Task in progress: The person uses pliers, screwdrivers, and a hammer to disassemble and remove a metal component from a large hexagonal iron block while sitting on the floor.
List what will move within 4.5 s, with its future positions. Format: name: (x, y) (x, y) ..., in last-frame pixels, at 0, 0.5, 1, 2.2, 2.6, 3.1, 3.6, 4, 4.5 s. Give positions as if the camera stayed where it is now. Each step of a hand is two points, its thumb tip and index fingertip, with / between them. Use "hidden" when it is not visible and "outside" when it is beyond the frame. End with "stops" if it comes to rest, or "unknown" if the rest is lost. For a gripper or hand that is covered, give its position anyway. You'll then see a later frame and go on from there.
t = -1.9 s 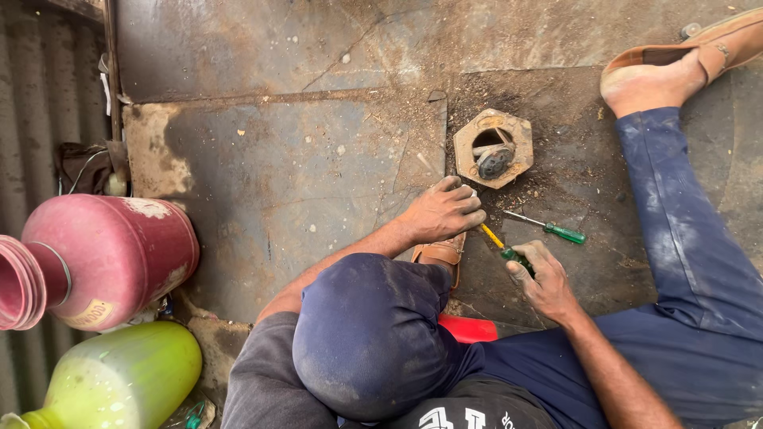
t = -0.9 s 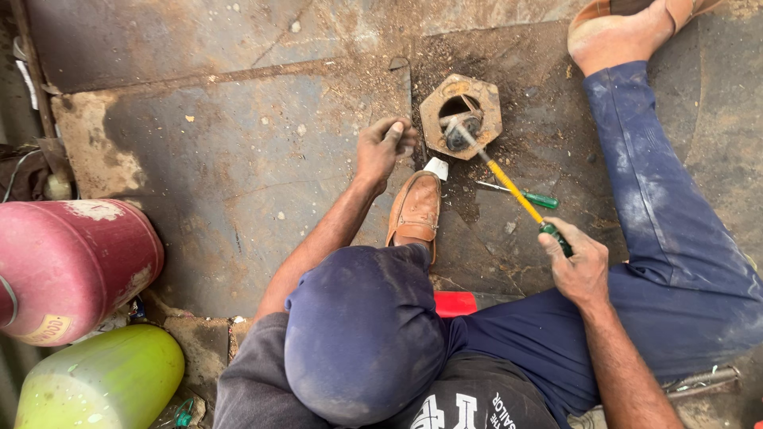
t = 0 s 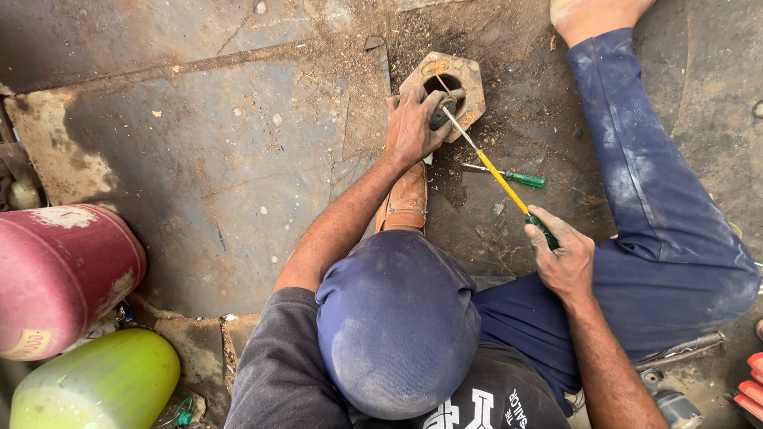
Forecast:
long yellow screwdriver with green handle: (501, 181) (494, 178) (496, 179) (507, 161) (506, 160) (507, 145) (491, 119) (478, 106) (509, 130)
metal component with round black cap and bracket: (441, 113) (439, 112) (433, 114) (432, 108) (431, 111) (411, 99) (448, 129) stops
left hand: (448, 128)/(445, 97) (445, 125)/(443, 94) (440, 128)/(437, 96) (442, 115)/(431, 96) (440, 121)/(429, 98) (417, 123)/(405, 69) (738, 267)/outside outside outside
right hand: (525, 228)/(535, 208) (520, 226)/(527, 206) (525, 223)/(532, 202) (542, 210)/(537, 177) (549, 209)/(537, 177) (527, 200)/(535, 178) (504, 172)/(504, 158) (491, 166)/(490, 157) (503, 163)/(502, 144)

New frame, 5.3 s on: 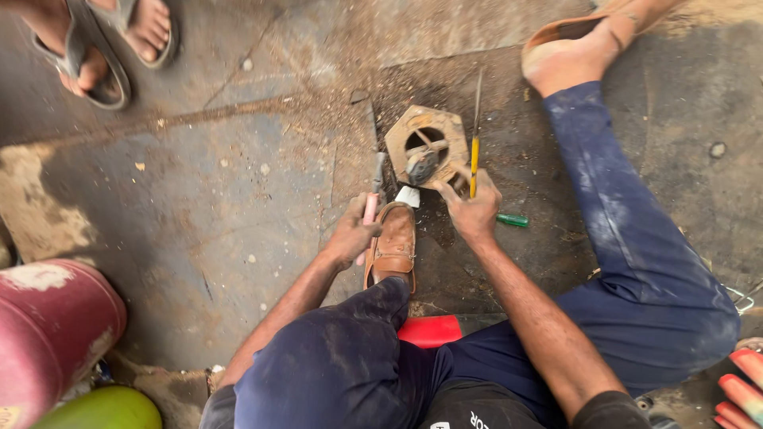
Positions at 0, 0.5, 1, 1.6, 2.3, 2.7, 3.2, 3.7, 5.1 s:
long yellow screwdriver with green handle: (475, 155) (448, 126) (440, 131) (437, 135) (422, 145) (417, 153) (412, 163) (424, 172) (498, 223)
pliers with pink and red handles: (372, 205) (388, 199) (396, 197) (399, 205) (396, 208) (396, 209) (394, 214) (393, 217) (395, 200)
metal component with round black cap and bracket: (423, 167) (421, 158) (420, 147) (423, 152) (421, 163) (415, 160) (414, 165) (412, 170) (412, 156)
left hand: (378, 227)/(379, 205) (386, 230)/(388, 209) (398, 227)/(400, 193) (394, 236)/(403, 204) (392, 238)/(393, 228) (390, 237)/(390, 222) (389, 245)/(394, 235) (402, 243)/(390, 243) (408, 229)/(400, 225)
right hand: (437, 186)/(450, 171) (410, 180)/(441, 154) (410, 187)/(439, 146) (418, 191)/(445, 147) (421, 190)/(432, 146) (422, 185)/(430, 149) (424, 187)/(427, 155) (426, 198)/(446, 158) (525, 254)/(529, 234)

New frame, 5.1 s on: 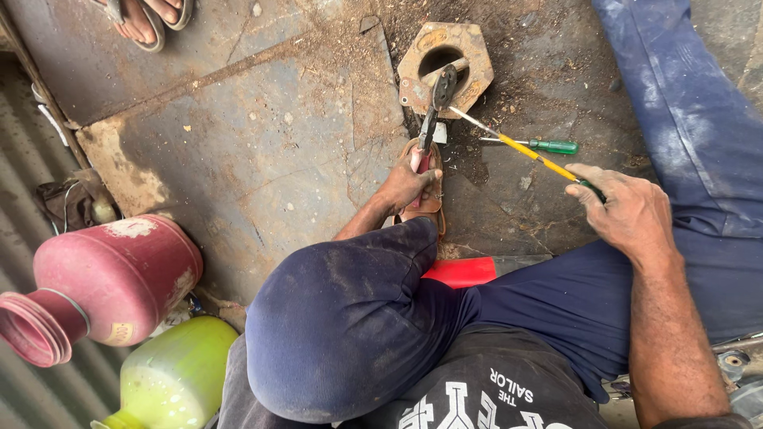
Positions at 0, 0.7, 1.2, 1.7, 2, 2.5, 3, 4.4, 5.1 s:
long yellow screwdriver with green handle: (535, 156) (527, 157) (529, 153) (538, 148) (536, 146) (536, 144) (541, 144) (533, 131) (535, 140)
right hand: (566, 189)/(573, 167) (561, 190)/(562, 168) (565, 189)/(567, 167) (579, 182)/(581, 159) (578, 180)/(578, 156) (579, 180)/(581, 157) (581, 174)/(580, 153) (605, 161)/(586, 143) (582, 170)/(586, 129)

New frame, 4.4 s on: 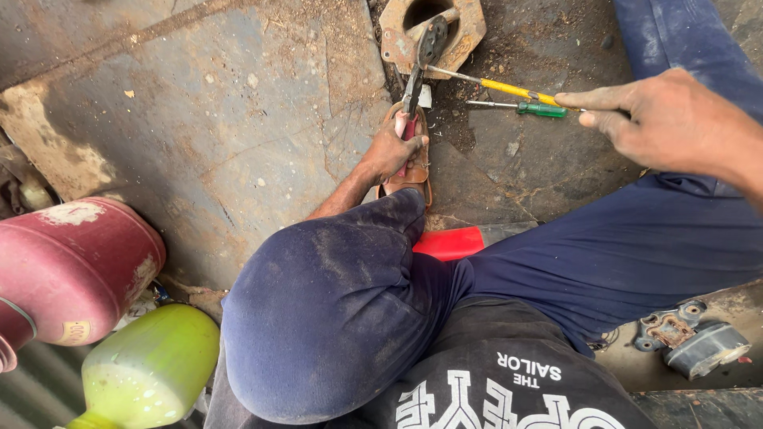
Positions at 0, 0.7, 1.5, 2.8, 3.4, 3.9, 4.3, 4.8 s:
long yellow screwdriver with green handle: (527, 94) (530, 103) (535, 105) (531, 101) (525, 113) (529, 110) (532, 103) (526, 116)
right hand: (605, 123)/(583, 105) (583, 134)/(585, 89) (581, 131)/(591, 147) (576, 126)/(577, 136) (571, 148)/(561, 145) (576, 147)/(576, 111) (581, 135)/(578, 132) (575, 139)/(562, 155)

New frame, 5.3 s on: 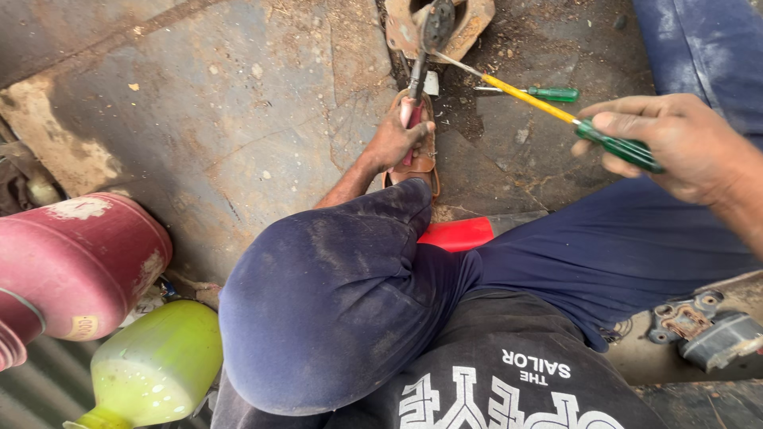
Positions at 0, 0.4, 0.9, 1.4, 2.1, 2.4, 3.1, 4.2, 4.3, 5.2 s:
long yellow screwdriver with green handle: (539, 104) (541, 99) (543, 94) (538, 101) (541, 88) (542, 90) (542, 98) (539, 97) stops
right hand: (599, 120)/(582, 119) (590, 143)/(593, 113) (601, 125)/(610, 112) (593, 126)/(581, 135) (610, 120)/(612, 97) (616, 117)/(614, 87) (597, 123)/(600, 147) (602, 127)/(597, 118) (586, 129)/(588, 146) (586, 138)/(590, 100)

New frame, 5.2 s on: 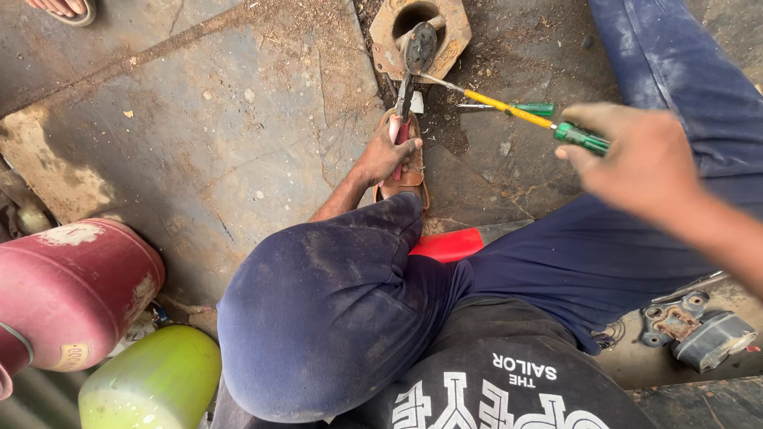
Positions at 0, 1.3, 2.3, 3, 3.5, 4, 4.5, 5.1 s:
long yellow screwdriver with green handle: (517, 113) (519, 113) (522, 101) (511, 107) (520, 105) (538, 105) (518, 105) (518, 105)
metal component with round black cap and bracket: (415, 49) (418, 47) (417, 49) (418, 47) (421, 49) (423, 52) (426, 53) (430, 52)
left hand: (420, 139)/(409, 130) (422, 140)/(410, 133) (419, 139)/(409, 129) (419, 138)/(410, 133) (420, 141)/(410, 135) (421, 139)/(414, 130) (423, 140)/(411, 127) (428, 143)/(417, 116)
right hand: (565, 147)/(567, 113) (577, 141)/(579, 110) (587, 124)/(589, 99) (571, 129)/(570, 108) (579, 128)/(581, 107) (592, 125)/(597, 117) (440, 78)/(446, 80) (434, 73)/(440, 79)

